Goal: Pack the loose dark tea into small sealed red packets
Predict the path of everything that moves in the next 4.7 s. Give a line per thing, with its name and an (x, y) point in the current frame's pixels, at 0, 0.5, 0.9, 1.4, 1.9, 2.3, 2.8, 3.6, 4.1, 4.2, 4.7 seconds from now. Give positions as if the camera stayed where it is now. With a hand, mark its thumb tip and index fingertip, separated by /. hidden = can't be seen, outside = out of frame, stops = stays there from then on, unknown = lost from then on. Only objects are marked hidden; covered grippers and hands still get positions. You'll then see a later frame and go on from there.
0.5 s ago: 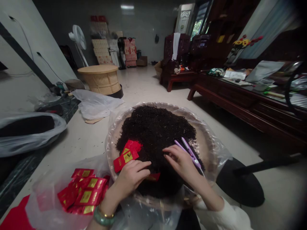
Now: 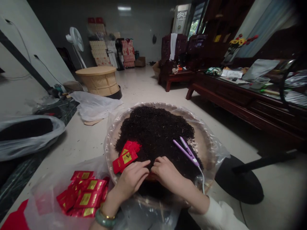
red tea packet with gold label: (151, 177) (151, 176) (152, 174) (151, 181) (153, 182) (154, 189) (154, 189) (155, 189) (151, 178) (151, 179) (152, 183)
purple handheld heat sealer: (189, 152) (189, 152) (189, 152) (189, 152) (189, 152) (189, 152) (189, 152) (189, 152) (182, 148) (180, 147) (157, 165)
left hand: (146, 174)/(150, 170) (157, 180)/(155, 171) (158, 176)/(155, 168) (151, 163)/(151, 170) (161, 174)/(157, 167) (165, 191)/(160, 176) (164, 189)/(159, 173) (165, 182)/(163, 177) (157, 172)/(155, 166) (157, 173)/(156, 167) (161, 177)/(158, 172)
right hand: (149, 175)/(153, 177) (156, 165)/(156, 166) (153, 165)/(154, 162) (154, 165)/(153, 157) (153, 164)/(154, 163) (156, 183)/(162, 184) (154, 172)/(163, 175) (149, 163)/(154, 167) (181, 150)/(182, 142) (177, 150)/(176, 142) (157, 168)/(153, 166)

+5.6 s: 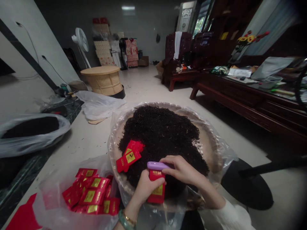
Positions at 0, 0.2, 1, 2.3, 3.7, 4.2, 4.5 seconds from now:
red tea packet with gold label: (156, 185) (156, 184) (157, 185) (157, 182) (91, 205) stops
red tea packet with gold label: (129, 159) (129, 159) (129, 159) (129, 159) (129, 159) (131, 160) (135, 164)
purple handheld heat sealer: (162, 166) (161, 166) (161, 166) (174, 155) (178, 162) (175, 156) (186, 150)
left hand: (164, 177)/(160, 170) (154, 164)/(156, 161) (167, 179)/(163, 172) (167, 183)/(162, 176) (136, 163)/(137, 156) (131, 160)/(132, 151) (131, 164)/(132, 151)
right hand: (162, 170)/(158, 167) (161, 169)/(158, 167) (157, 169)/(159, 172) (168, 156)/(169, 150) (144, 159)/(140, 155) (176, 158)/(176, 147) (184, 148)/(188, 139)

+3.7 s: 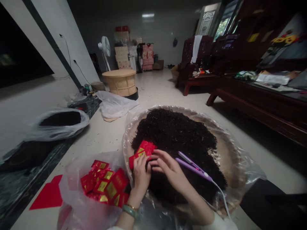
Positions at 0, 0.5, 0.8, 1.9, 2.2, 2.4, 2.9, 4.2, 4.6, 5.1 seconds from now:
red tea packet with gold label: (141, 156) (143, 159) (147, 163) (163, 173) (161, 173) (157, 165) (164, 160) (166, 180) (165, 176) (151, 167)
purple handheld heat sealer: (193, 167) (188, 162) (201, 158) (204, 164) stops
left hand: (147, 162)/(148, 155) (142, 158)/(144, 150) (142, 162)/(144, 150) (158, 165)/(160, 161) (157, 165)/(157, 153) (154, 163)/(155, 155) (151, 157)/(153, 161) (159, 182)/(160, 164) (156, 181)/(163, 166) (151, 170)/(147, 159)
right hand: (159, 158)/(153, 154) (188, 164)/(189, 152) (199, 155)/(203, 146) (163, 161)/(157, 152) (164, 161)/(162, 164) (166, 160)/(164, 164) (164, 168)/(160, 163) (168, 177)/(156, 179) (168, 172)/(159, 179) (157, 178)/(157, 158)

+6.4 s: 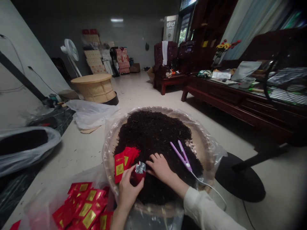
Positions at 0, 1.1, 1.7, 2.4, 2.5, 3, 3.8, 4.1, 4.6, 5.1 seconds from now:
red tea packet with gold label: (139, 174) (153, 166) (150, 167) (143, 168) (142, 168) (141, 169) (146, 167) (147, 167) (148, 168) (148, 171)
handful of dark tea leaves: hidden (163, 152) (155, 156) hidden hidden hidden hidden hidden hidden hidden
left hand: (140, 176)/(136, 165) (152, 171)/(150, 158) (151, 168)/(146, 156) (146, 168)/(140, 157) (144, 168)/(138, 157) (143, 168)/(137, 158) (147, 168)/(143, 157) (147, 169)/(144, 157) (150, 168)/(144, 158) (152, 169)/(142, 155)
right hand: (147, 170)/(146, 164) (174, 139)/(163, 140) (171, 146)/(157, 146) (164, 169)/(158, 154) (162, 173)/(155, 158) (159, 181)/(151, 174) (155, 162)/(149, 155) (153, 162)/(148, 159) (154, 165)/(149, 158) (152, 165)/(148, 163)

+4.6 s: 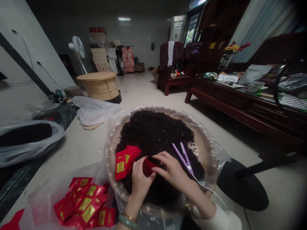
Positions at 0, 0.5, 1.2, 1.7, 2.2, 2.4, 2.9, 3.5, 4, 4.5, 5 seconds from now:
red tea packet with gold label: (149, 168) (149, 170) (154, 175) (153, 180) (155, 189) (156, 189) (152, 184) (153, 187) (153, 186) stops
purple handheld heat sealer: (185, 159) (185, 159) (185, 159) (185, 159) (185, 159) (185, 159) (185, 159) (185, 159) (185, 159) (181, 152) (168, 161)
left hand: (151, 168)/(145, 158) (153, 169)/(143, 155) (158, 187)/(155, 175) (153, 174)/(157, 172) (164, 188)/(160, 178) (163, 187)/(160, 176) (159, 183)/(155, 173) (155, 174)/(155, 172) (154, 172)/(152, 175) (162, 179)/(159, 175) (161, 179)/(158, 174)
right hand: (155, 165)/(151, 158) (154, 165)/(150, 163) (155, 166)/(160, 170) (153, 165)/(161, 174) (154, 174)/(160, 182) (155, 175)/(154, 176) (161, 162)/(161, 162) (153, 177)/(159, 178) (154, 171)/(154, 171) (171, 154)/(173, 146) (170, 162)/(167, 153)

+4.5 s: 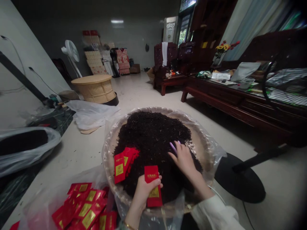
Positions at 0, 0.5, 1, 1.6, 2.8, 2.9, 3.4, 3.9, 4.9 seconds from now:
red tea packet with gold label: (153, 186) (151, 185) (153, 193) (153, 192) (153, 192) (151, 190) (151, 191) (152, 189) (123, 180)
purple handheld heat sealer: (177, 151) (165, 161) (162, 165) (157, 171) (157, 171) (158, 170) (156, 169) (169, 163) (169, 163)
left hand: (161, 179)/(158, 175) (160, 179)/(157, 175) (163, 184)/(159, 183) (156, 175)/(155, 171) (161, 184)/(156, 177) (160, 183)/(156, 178) (159, 182)/(155, 178) (157, 177)/(154, 173) (135, 172)/(135, 167)
right hand: (169, 153)/(171, 145) (168, 161)/(164, 153) unknown

